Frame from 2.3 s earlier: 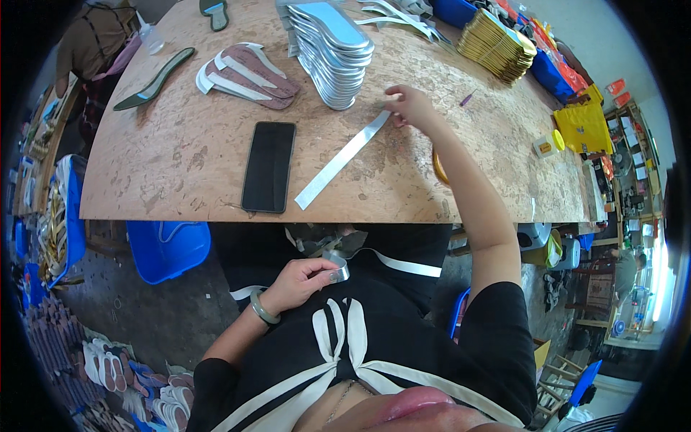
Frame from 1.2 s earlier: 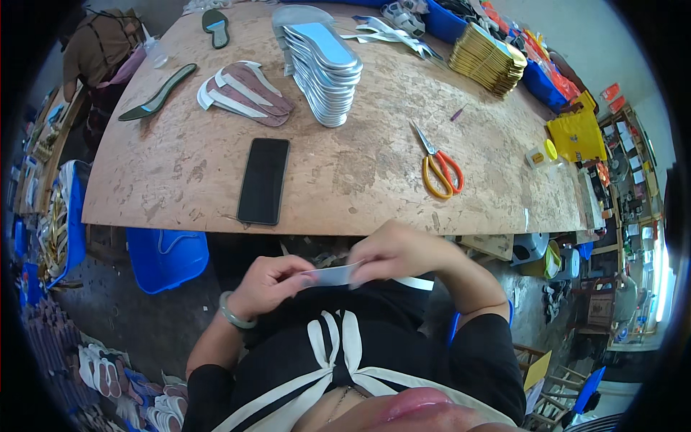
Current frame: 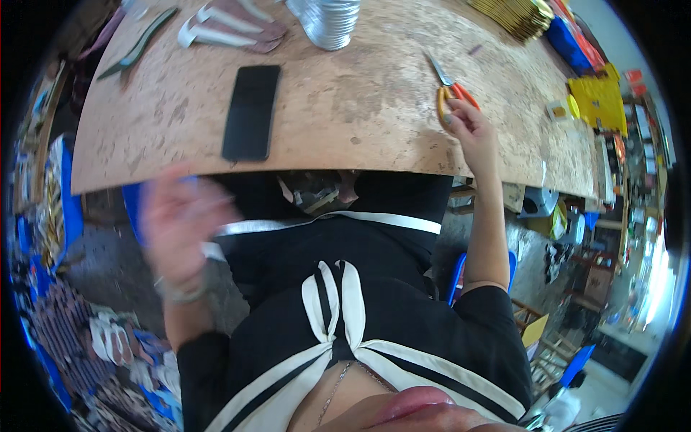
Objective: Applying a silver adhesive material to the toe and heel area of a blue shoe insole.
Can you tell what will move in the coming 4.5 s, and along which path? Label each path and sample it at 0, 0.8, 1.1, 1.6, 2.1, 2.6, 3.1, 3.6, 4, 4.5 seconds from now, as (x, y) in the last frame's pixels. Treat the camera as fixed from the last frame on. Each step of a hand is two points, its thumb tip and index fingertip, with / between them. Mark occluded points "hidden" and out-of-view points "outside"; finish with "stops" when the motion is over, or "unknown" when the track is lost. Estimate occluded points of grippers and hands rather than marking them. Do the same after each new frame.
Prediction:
scissors with orange and yellow handles: (450, 92) (455, 93) (454, 91) (451, 135) (373, 218) (372, 216) (439, 118) (431, 67) stops
blue insole with silver toe cover: (248, 18) (248, 18) (248, 18) (248, 18) (248, 18) (248, 18) (248, 18) (237, 21) (233, 12) outside
long silver adhesive strip: (318, 219) (307, 210) (313, 209) (316, 210) (322, 214) (324, 213) (335, 213) (353, 216) (321, 208) (297, 219)
left hand: (184, 201)/(188, 173) (301, 158)/(310, 158) (314, 160)/(323, 161) (310, 173)/(319, 173) (316, 184)/(324, 184) (319, 188)/(326, 188) (323, 191)/(330, 191) (330, 217)/(336, 209) (299, 219)/(308, 193) (276, 222)/(284, 199)
right hand: (449, 120)/(448, 107) (461, 107)/(467, 86) (458, 105)/(466, 80) (450, 177)/(443, 118) (380, 259)/(365, 208) (373, 262)/(363, 205) (430, 136)/(438, 107) (275, 31)/(276, 10) (265, 20)/(251, 12) outside

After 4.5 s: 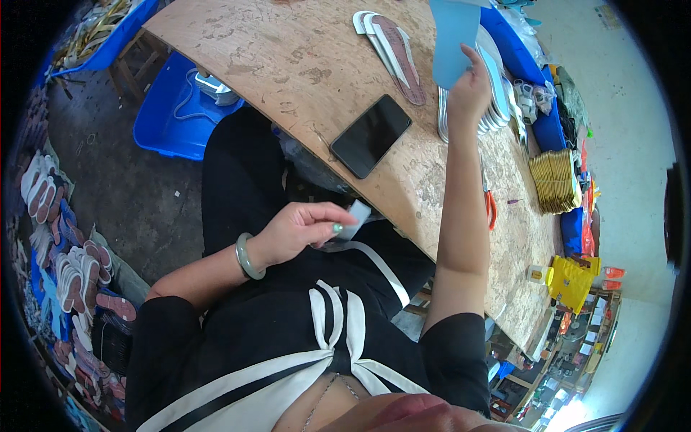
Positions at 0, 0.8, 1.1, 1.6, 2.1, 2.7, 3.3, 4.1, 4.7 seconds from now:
blue insole with silver toe cover: (453, 32) (377, 214) (387, 203) (377, 193) (359, 195) (412, 250) (407, 255) (321, 164) (331, 166)
long silver adhesive strip: (352, 243) (383, 272) (410, 234) (406, 212) (385, 209) (384, 290) (385, 302) (363, 202) (360, 194)
left hand: (332, 233)/(353, 221) (369, 211)/(383, 192) (393, 180)/(399, 162) (389, 181)/(387, 160) (359, 180)/(361, 156) (405, 262)/(418, 240) (395, 279)/(409, 252) (311, 146)/(356, 143) (328, 152)/(368, 157)
right hand: (465, 76)/(461, 54) (446, 208)/(438, 196) (438, 203)/(439, 190) (432, 185)/(431, 171) (394, 187)/(389, 178) (427, 248)/(428, 232) (426, 262)/(426, 248) (364, 194)/(355, 188) (349, 204)/(351, 207)

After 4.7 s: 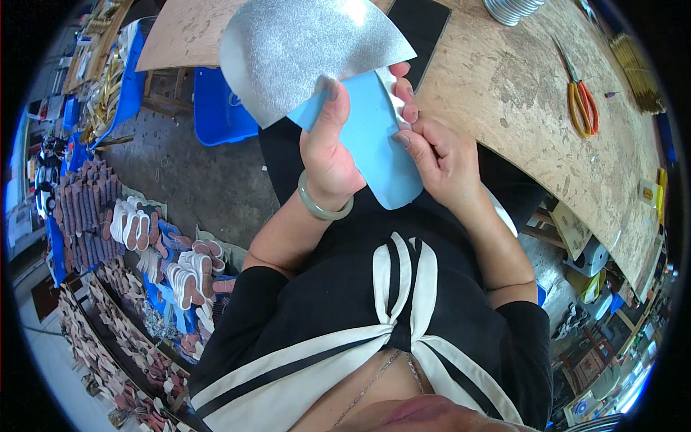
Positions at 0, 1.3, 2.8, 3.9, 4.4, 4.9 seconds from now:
blue insole with silver toe cover: (348, 97) (364, 89) (503, 97) (488, 85) (493, 92) (483, 75)
long silver adhesive strip: (404, 117) (432, 161) (473, 146) (502, 113) (501, 111) (499, 108)
left hand: (328, 84)/(393, 68) (401, 131)/(416, 95) (294, 89)/(300, 91) (298, 84)/(301, 85) (319, 94)/(321, 96) (300, 87)/(301, 88)
right hand: (399, 132)/(406, 134) (457, 64)/(436, 40) (483, 134)/(482, 132) (479, 129)/(480, 125) (480, 131)/(479, 131) (479, 122)/(479, 116)

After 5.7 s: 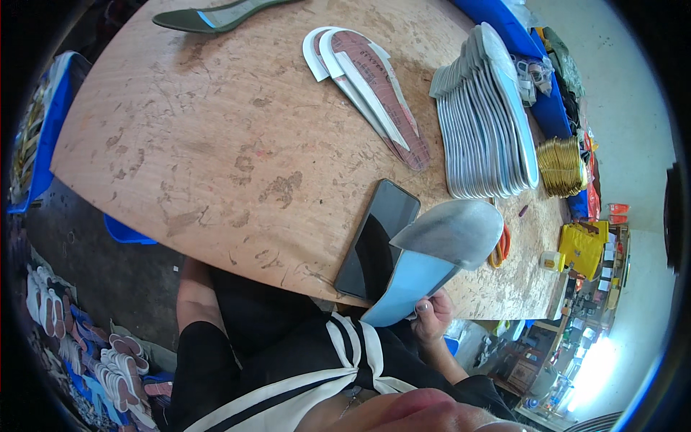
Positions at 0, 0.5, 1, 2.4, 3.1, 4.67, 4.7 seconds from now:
blue insole with silver toe cover: (432, 262) (426, 255) (434, 264) (395, 315) (362, 322) (402, 345) (404, 344)
long silver adhesive strip: (416, 313) (434, 283) hidden (435, 322) (406, 338) (419, 360) (421, 358)
left hand: (238, 217)/(235, 214) (224, 212)/(221, 208) (247, 235)/(243, 231) (429, 341)/(439, 284) (412, 345)/(409, 298) (382, 349)/(379, 333) (387, 349)/(382, 335)
right hand: (420, 302)/(418, 296) (420, 298)/(418, 291) (422, 304)/(419, 300) (445, 318)/(434, 300) (403, 340)/(402, 331) (421, 352)/(419, 343) (429, 346)/(425, 334)

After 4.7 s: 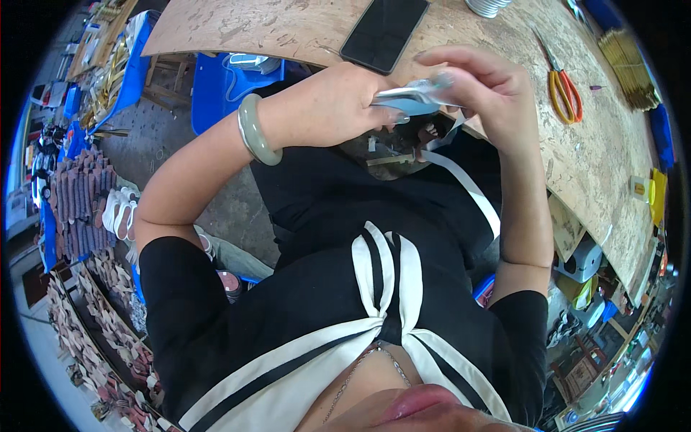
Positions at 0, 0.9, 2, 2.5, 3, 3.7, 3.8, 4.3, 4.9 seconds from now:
blue insole with silver toe cover: (407, 100) (404, 82) (387, 90) (381, 88) (388, 96) (401, 101) (405, 108) (407, 112) (394, 82)
long silver adhesive strip: (443, 143) (460, 118) (409, 77) (408, 87) (411, 89) (437, 137) (437, 141) (439, 142) (440, 151)
left hand: (391, 117)/(392, 109) (413, 43)/(429, 43) (369, 14)/(396, 25) (376, 13)/(398, 26) (401, 26)/(419, 37) (436, 76)/(440, 52) (436, 81)/(440, 52) (426, 57)/(444, 36) (395, 35)/(420, 35)
right hand: (431, 85)/(421, 67) (466, 39)/(458, 23) (418, 85)/(411, 73) (406, 99)/(407, 94) (408, 93)/(413, 99) (467, 52)/(457, 60) (457, 40)/(445, 52) (436, 51)/(424, 48) (407, 93)/(402, 91)

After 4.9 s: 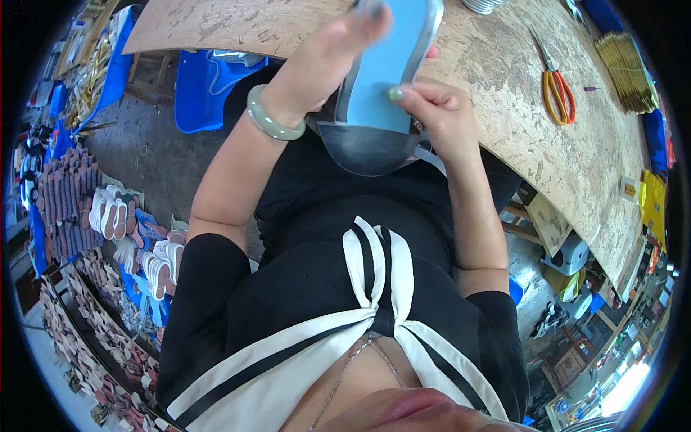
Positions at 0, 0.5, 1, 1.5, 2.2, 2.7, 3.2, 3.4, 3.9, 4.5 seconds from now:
scissors with orange and yellow handles: (554, 82) (554, 82) (554, 82) (554, 82) (554, 82) (552, 77) (549, 74) (569, 91) (456, 204) (443, 192)
blue insole with silver toe cover: (380, 81) (350, 67) (335, 85) (337, 78) (335, 70) (377, 90) (365, 70) (350, 73) (339, 172) (306, 153)
long silver adhesive strip: (426, 154) (415, 97) (406, 117) (400, 126) (419, 108) (457, 145) (440, 150) (432, 141) (416, 112) (420, 126)
left hand: (383, 34)/(410, 33) (369, 83)/(394, 69) (342, 75)/(376, 59) (370, 107)/(380, 80) (367, 121)/(393, 83) (386, 121)/(408, 92) (386, 112)/(404, 83) (373, 118)/(393, 86) (384, 145)/(388, 104) (382, 156)/(395, 125)
right hand: (394, 92)/(389, 89) (428, 99)/(421, 82) (418, 131)/(415, 116) (395, 128)/(396, 124) (437, 101)/(421, 81) (558, 95)/(566, 74) (557, 99)/(558, 74) (569, 112)/(578, 88) (455, 262)/(443, 178) (414, 227)/(433, 174)

